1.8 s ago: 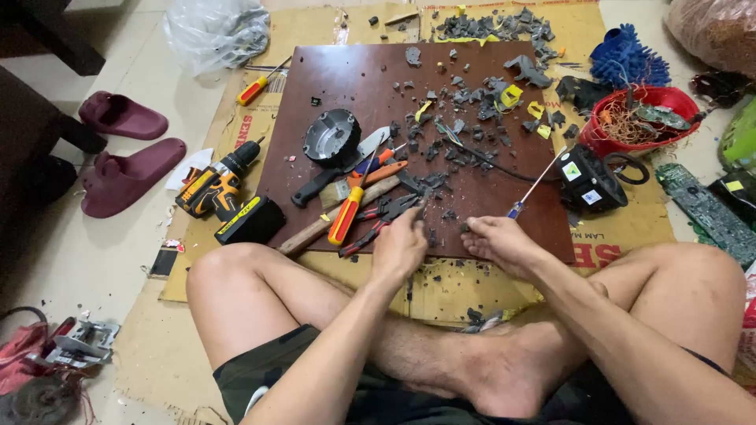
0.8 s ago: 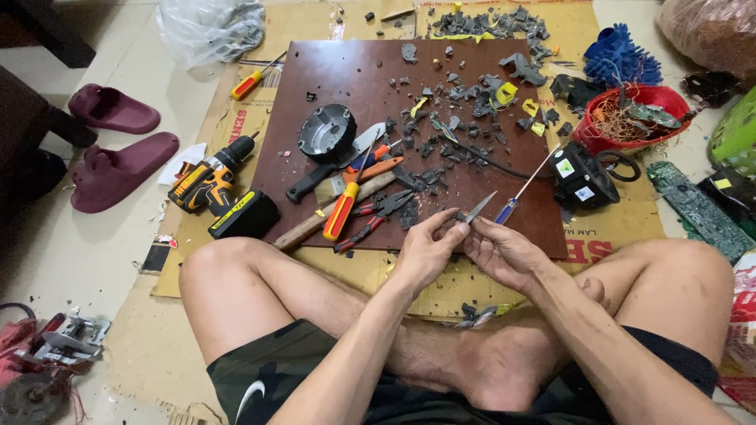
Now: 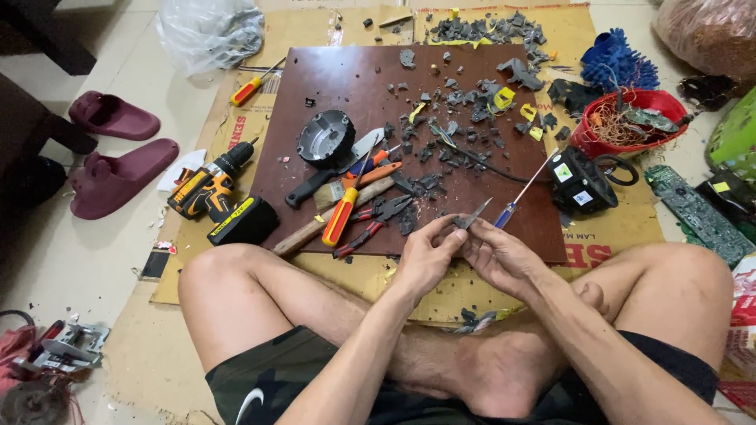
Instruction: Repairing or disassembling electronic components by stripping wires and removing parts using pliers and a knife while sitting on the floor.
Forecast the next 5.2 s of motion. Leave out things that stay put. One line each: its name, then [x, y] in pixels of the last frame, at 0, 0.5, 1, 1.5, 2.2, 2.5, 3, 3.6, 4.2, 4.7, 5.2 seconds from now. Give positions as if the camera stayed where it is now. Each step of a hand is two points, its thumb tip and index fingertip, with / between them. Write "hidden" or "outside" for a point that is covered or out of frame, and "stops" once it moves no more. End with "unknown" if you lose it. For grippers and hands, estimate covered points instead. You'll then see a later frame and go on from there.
small wooden-handled knife: [462, 228] [465, 229] [448, 220] [465, 231] [475, 222] [485, 227] [469, 238] [464, 242] [459, 237] [462, 236] [448, 217]
small copper wire coil: [461, 221] [459, 219] [457, 221] [461, 221] [464, 226] [466, 234] hidden hidden [457, 238] [460, 238] [468, 232]
left hand: [468, 236]/[462, 219] [466, 231]/[461, 217] [448, 222]/[452, 218] [469, 238]/[461, 220] [463, 230]/[457, 222] [469, 235]/[462, 224] [461, 244]/[458, 216] [459, 249]/[460, 230] [451, 244]/[450, 226] [456, 243]/[457, 229] [445, 226]/[446, 217]
right hand: [471, 222]/[460, 213] [471, 221]/[462, 210] [468, 222]/[466, 213] [469, 228]/[468, 218] [467, 228]/[468, 220] [471, 231]/[471, 226] [474, 234]/[476, 232] [465, 237]/[466, 239] [467, 233]/[463, 234] [467, 233]/[468, 236] [474, 230]/[473, 232]

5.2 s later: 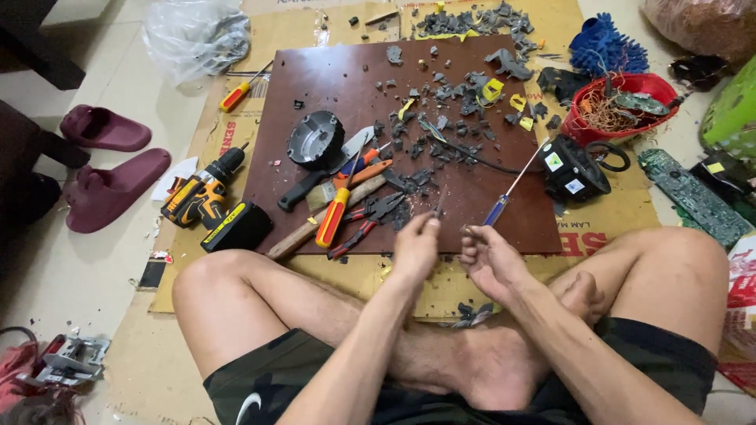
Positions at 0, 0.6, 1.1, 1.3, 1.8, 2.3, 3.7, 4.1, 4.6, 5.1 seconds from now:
small wooden-handled knife: [433, 217] [409, 218] [393, 218] [405, 242] stops
red and black pliers: [369, 220] [369, 220] [369, 220] [369, 220] [372, 215] [423, 248] [431, 244] [434, 251] [435, 246] [441, 248]
small copper wire coil: [465, 230] [461, 228] [465, 230] [469, 231] [467, 229] [467, 221] [458, 223] [455, 229] [479, 238] [457, 250]
left hand: [441, 225]/[443, 217] [451, 235]/[451, 226] [390, 227]/[390, 222] [370, 239]/[368, 213] [362, 232]/[352, 226] [404, 277]/[405, 242] [422, 265]/[415, 233] [423, 274]/[422, 261] [428, 268]/[437, 244] [430, 253]/[422, 249]
right hand: [471, 228]/[471, 230] [472, 228]/[467, 229] [474, 228]/[468, 231] [474, 224]/[464, 235] [476, 231]/[469, 230] [474, 228]/[475, 218] [465, 234]/[463, 219] [468, 230]/[465, 223] [485, 235]/[476, 228] [459, 241]/[459, 250]

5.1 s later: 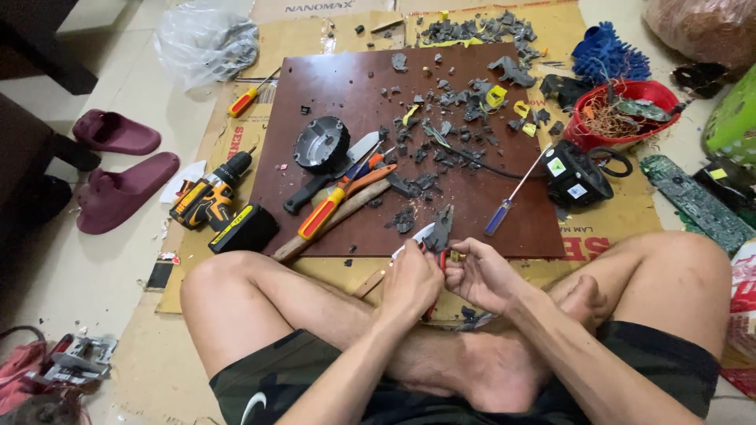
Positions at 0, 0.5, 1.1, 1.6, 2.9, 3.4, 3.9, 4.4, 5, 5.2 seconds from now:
red and black pliers: [433, 251] [417, 246] [424, 255] [425, 254] [428, 256] [426, 246] [430, 254] [428, 257] [444, 238] [450, 245]
small copper wire coil: [455, 254] [445, 245] [455, 230] [451, 233] [451, 230] [448, 217] [452, 231] [449, 233] hidden hidden
left hand: [427, 257]/[420, 254] [430, 263]/[426, 268] [422, 274]/[407, 248] [425, 279]/[406, 244] [430, 285]/[419, 264] [431, 275]/[416, 251] [434, 282]/[420, 253] [437, 267]/[418, 257] [454, 259]/[438, 251] [452, 261]/[441, 269]
right hand: [456, 245]/[456, 254] [451, 244]/[446, 239] [461, 238]/[463, 225] [458, 244]/[458, 229] [458, 239]/[460, 227] [443, 274]/[426, 250] [456, 243]/[459, 234] [453, 244]/[453, 233] [429, 301]/[418, 267] [426, 283]/[405, 285]

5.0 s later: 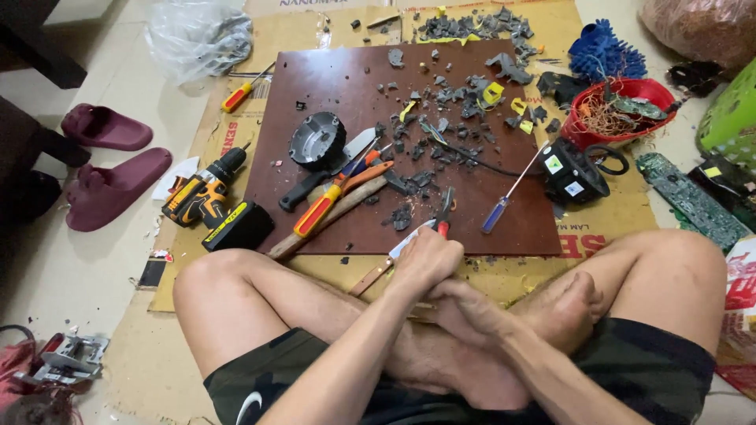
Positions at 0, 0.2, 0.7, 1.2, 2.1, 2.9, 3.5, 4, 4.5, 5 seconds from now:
red and black pliers: [442, 234] [447, 241] [453, 244] [454, 246] [474, 245] [460, 245] [456, 249] [439, 254] [422, 250] [422, 251]
small copper wire coil: hidden hidden hidden hidden [507, 200] [518, 213] [505, 224] [490, 231] [480, 228] [467, 233]
left hand: [451, 255]/[435, 247] [450, 257]/[438, 265] [463, 256]/[447, 263] [461, 264]/[447, 267] [491, 275]/[479, 272] [457, 266]/[445, 253] [444, 275]/[438, 252] [421, 271]/[425, 252] [419, 265]/[414, 257] [415, 273]/[414, 244]
right hand: [427, 298]/[415, 264] [424, 280]/[402, 281] [435, 279]/[418, 276] [434, 279]/[416, 278] [498, 205]/[481, 238] [533, 202]/[514, 233] [515, 208]/[512, 240] [493, 218]/[492, 245] [486, 230]/[484, 220] [485, 235]/[476, 225]

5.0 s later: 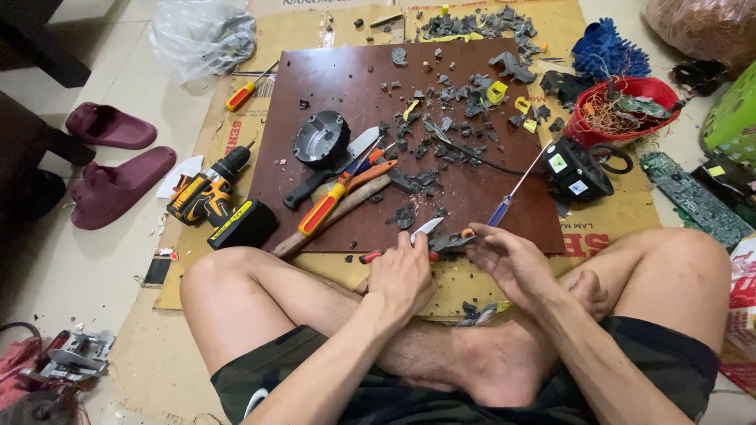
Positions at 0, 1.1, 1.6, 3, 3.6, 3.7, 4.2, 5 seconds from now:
red and black pliers: [423, 251] [424, 262] [425, 265] [438, 228] [460, 226] [461, 227] [436, 235] [430, 220]
small copper wire coil: [468, 234] [457, 257] [457, 260] hidden hidden hidden [467, 214] [483, 212]
left hand: [416, 274]/[415, 245] [430, 274]/[424, 260] [433, 265]/[426, 262] [442, 244]/[450, 244] [463, 245]/[468, 243] [463, 246]/[467, 247] [439, 255]/[433, 242] [446, 239]/[451, 234]
right hand: [486, 236]/[477, 226] [459, 249]/[467, 249] [460, 253]/[468, 256] [429, 301]/[441, 246] [439, 292]/[443, 263] [433, 293]/[451, 256] [476, 221]/[464, 214] [487, 214]/[479, 217]

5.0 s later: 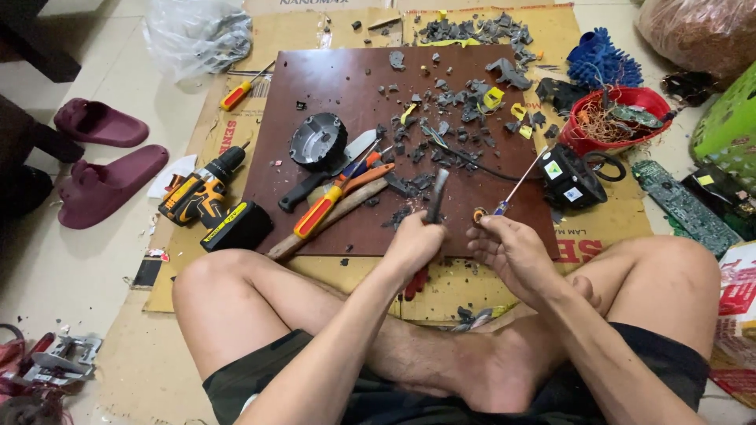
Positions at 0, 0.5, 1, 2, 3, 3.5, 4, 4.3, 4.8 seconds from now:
red and black pliers: [428, 224] [440, 231] [438, 231] [431, 230] [387, 234] [360, 234] stops
small copper wire coil: [480, 216] [463, 244] [463, 242] [476, 236] [495, 220] [492, 227] [489, 232] [510, 217] [484, 238]
left hand: [443, 243]/[448, 238] [466, 247]/[458, 244] [455, 245]/[450, 241] [456, 239]/[452, 242] [405, 237]/[397, 239] [435, 216]/[427, 205] [459, 238]/[454, 246] [422, 252]/[421, 256] [476, 255]/[472, 248]
right hand: [484, 218]/[476, 221] [467, 245]/[461, 249] [467, 249]/[471, 261] [472, 233]/[468, 247] [501, 219]/[496, 219] [502, 220]/[493, 222] [497, 226]/[488, 230] [521, 211]/[511, 215] [490, 231]/[482, 235]

